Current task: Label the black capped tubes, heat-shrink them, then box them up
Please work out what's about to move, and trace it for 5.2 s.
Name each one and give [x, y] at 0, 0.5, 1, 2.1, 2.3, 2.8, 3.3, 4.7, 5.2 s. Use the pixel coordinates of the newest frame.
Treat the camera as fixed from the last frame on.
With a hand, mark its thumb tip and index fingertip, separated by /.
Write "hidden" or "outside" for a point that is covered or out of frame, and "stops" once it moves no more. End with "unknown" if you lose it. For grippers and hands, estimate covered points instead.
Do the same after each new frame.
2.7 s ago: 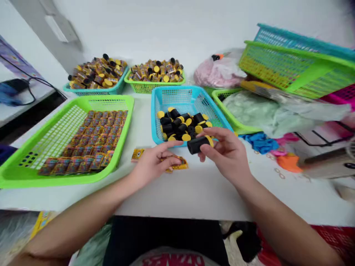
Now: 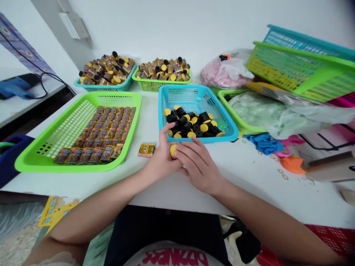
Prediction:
black tube with yellow cap: [174, 152] [113, 126] hidden hidden hidden hidden hidden hidden hidden
yellow printed label sleeve: [174, 155] [112, 129] hidden hidden hidden hidden hidden hidden hidden
black tube with yellow cap: hidden hidden hidden [205, 130] [206, 131] [195, 140] [197, 140] [195, 148] [183, 155]
yellow printed label sleeve: hidden hidden hidden hidden hidden [158, 171] [173, 169] [179, 152] [177, 157]
small stack of yellow label sleeves: [167, 162] [167, 162] [167, 162] [183, 149] [174, 157] [171, 159] stops
left hand: [188, 159]/[179, 128] [124, 130]/[120, 127] [127, 134]/[133, 124] [188, 157]/[188, 155] [169, 158]/[174, 158] [149, 175]/[164, 159] [175, 167]/[170, 169] [188, 163]/[180, 139] [186, 163]/[185, 140]
right hand: [176, 164]/[169, 153] [210, 206]/[205, 191] [212, 171]/[200, 170] [204, 139]/[210, 125] [206, 141]/[212, 127] [197, 149]/[200, 136] [200, 149]/[202, 135] [198, 151]/[195, 140] [189, 162]/[188, 148]

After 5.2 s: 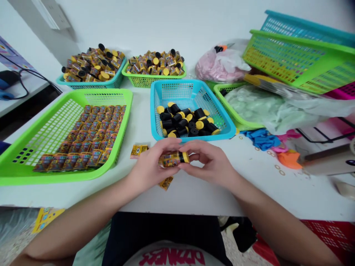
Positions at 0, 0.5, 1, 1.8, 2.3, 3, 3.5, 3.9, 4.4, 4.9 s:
black tube with yellow cap: [176, 158] [175, 157] [175, 164] [96, 131] hidden hidden hidden hidden hidden hidden
yellow printed label sleeve: [170, 160] [172, 158] [172, 167] [94, 135] hidden hidden hidden hidden hidden hidden
black tube with yellow cap: hidden hidden hidden hidden [202, 123] [204, 127] [198, 134] [192, 146] [184, 160] [175, 149]
yellow printed label sleeve: [166, 183] [166, 183] [166, 183] [166, 183] [166, 183] [171, 218] [183, 149] [177, 153] [173, 163] [172, 152]
left hand: [180, 165]/[178, 141] [179, 163]/[179, 142] [190, 175]/[181, 138] [118, 138]/[110, 132] [110, 137]/[107, 129] [164, 235]/[180, 223] [183, 149]/[181, 133] [178, 158]/[168, 125] [183, 171]/[185, 135] [185, 159]/[160, 119]
right hand: [183, 165]/[182, 150] [182, 154]/[183, 154] [173, 178]/[172, 158] [196, 126]/[194, 118] [200, 125]/[195, 119] [205, 132]/[204, 121] [201, 138]/[198, 125] [195, 152]/[192, 139] [192, 171]/[184, 154] [174, 170]/[173, 145]

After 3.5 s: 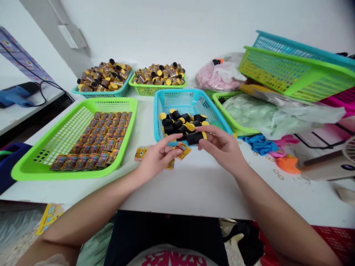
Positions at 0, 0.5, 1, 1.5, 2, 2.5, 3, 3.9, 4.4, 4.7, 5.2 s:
black tube with yellow cap: [196, 137] [191, 148] [184, 161] [175, 151] [171, 151] [87, 130] hidden hidden hidden hidden hidden
yellow printed label sleeve: [183, 151] [177, 154] [173, 163] [172, 152] [168, 154] [86, 133] hidden hidden hidden hidden hidden
black tube with yellow cap: hidden hidden hidden hidden hidden hidden [212, 126] [206, 129] [199, 144] [190, 153] [184, 161]
yellow printed label sleeve: hidden hidden hidden hidden hidden hidden hidden [168, 163] [180, 153] [177, 157] [174, 164]
left hand: [182, 150]/[181, 136] [178, 158]/[170, 129] [182, 171]/[184, 138] [184, 159]/[162, 124] [180, 158]/[173, 135] [97, 134]/[93, 130] [110, 139]/[103, 124] [164, 165]/[174, 160] [178, 156]/[178, 133] [177, 162]/[172, 133] [183, 171]/[186, 144]
right hand: [199, 141]/[195, 129] [194, 153]/[191, 141] [190, 170]/[183, 155] [175, 169]/[174, 147] [172, 163]/[168, 150] [200, 139]/[200, 140] [205, 126]/[208, 121] [207, 133]/[207, 122] [204, 143]/[199, 135] [193, 157]/[189, 147] [189, 169]/[184, 155]

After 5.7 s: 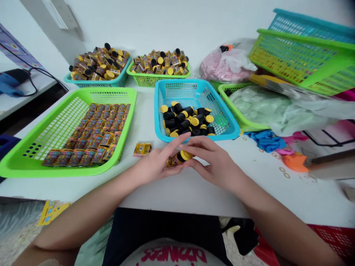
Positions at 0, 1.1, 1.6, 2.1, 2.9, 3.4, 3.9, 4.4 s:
black tube with yellow cap: [182, 157] [172, 157] [64, 126] hidden hidden hidden hidden hidden
yellow printed label sleeve: [176, 160] [172, 160] [65, 130] hidden hidden hidden hidden hidden
black tube with yellow cap: hidden hidden [198, 122] [215, 117] [214, 126] [210, 130] [201, 147] [187, 160]
yellow printed label sleeve: hidden hidden hidden hidden [167, 160] [189, 150] [184, 153] [178, 162]
left hand: [183, 167]/[187, 134] [187, 166]/[177, 132] [83, 129]/[71, 126] [92, 141]/[93, 136] [160, 171]/[176, 166] [192, 154]/[183, 161] [183, 153]/[187, 148] [187, 169]/[187, 136]
right hand: [186, 161]/[177, 151] [173, 172]/[167, 161] [195, 128]/[192, 119] [210, 120]/[209, 107] [208, 133]/[212, 120] [213, 139]/[213, 121] [204, 152]/[200, 137] [196, 168]/[188, 154]

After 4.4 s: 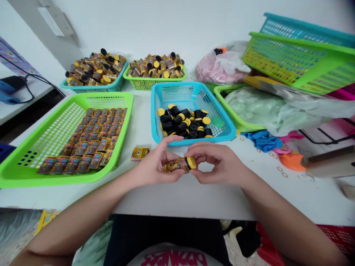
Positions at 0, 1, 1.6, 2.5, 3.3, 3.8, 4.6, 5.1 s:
black tube with yellow cap: [184, 164] [177, 158] [172, 161] [55, 137] hidden hidden hidden hidden
yellow printed label sleeve: [175, 166] [176, 162] [171, 166] [55, 139] hidden hidden hidden hidden
black tube with yellow cap: hidden hidden hidden hidden [214, 121] [209, 126] [204, 142] [187, 154]
yellow printed label sleeve: hidden hidden hidden hidden [165, 162] [166, 163] [181, 153] [173, 159]
left hand: [185, 173]/[184, 139] [191, 170]/[179, 135] [185, 166]/[170, 132] [73, 140]/[71, 137] [161, 176]/[165, 171] [159, 175]/[179, 166] [180, 154]/[184, 134] [183, 164]/[186, 144]
right hand: [193, 172]/[185, 158] [177, 173]/[172, 153] [176, 172]/[167, 165] [190, 121]/[198, 120] [212, 126]/[215, 117] [208, 131]/[208, 123] [208, 145]/[208, 133] [192, 161]/[190, 148]

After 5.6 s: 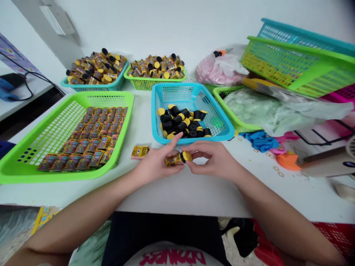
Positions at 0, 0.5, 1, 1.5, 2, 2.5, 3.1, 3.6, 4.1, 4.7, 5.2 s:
black tube with yellow cap: [180, 158] [177, 149] [173, 161] [170, 161] [110, 152] hidden hidden hidden hidden hidden hidden
yellow printed label sleeve: [174, 160] [175, 152] [173, 165] [169, 164] [109, 157] hidden hidden hidden hidden hidden hidden
black tube with yellow cap: hidden hidden hidden hidden hidden [208, 121] [206, 132] [199, 141] [201, 140] [196, 146] [199, 147]
yellow printed label sleeve: [165, 169] [165, 169] [165, 169] [165, 169] [165, 169] [165, 169] [165, 170] [167, 197] [167, 164] [179, 159] [182, 157]
left hand: [180, 167]/[181, 133] [182, 158]/[161, 123] [188, 174]/[176, 132] [181, 167]/[165, 123] [124, 158]/[117, 146] [64, 138]/[59, 140] [158, 180]/[167, 171] [156, 217]/[173, 203] [162, 167]/[172, 170] [182, 157]/[183, 158] [179, 156]/[178, 168]
right hand: [188, 162]/[180, 153] [179, 163]/[175, 144] [173, 176]/[170, 157] [177, 170]/[167, 165] [196, 121]/[195, 119] [205, 127]/[203, 120] [205, 140]/[202, 125] [199, 150]/[195, 137] [202, 147]/[198, 136] [201, 154]/[196, 137] [207, 150]/[199, 138]

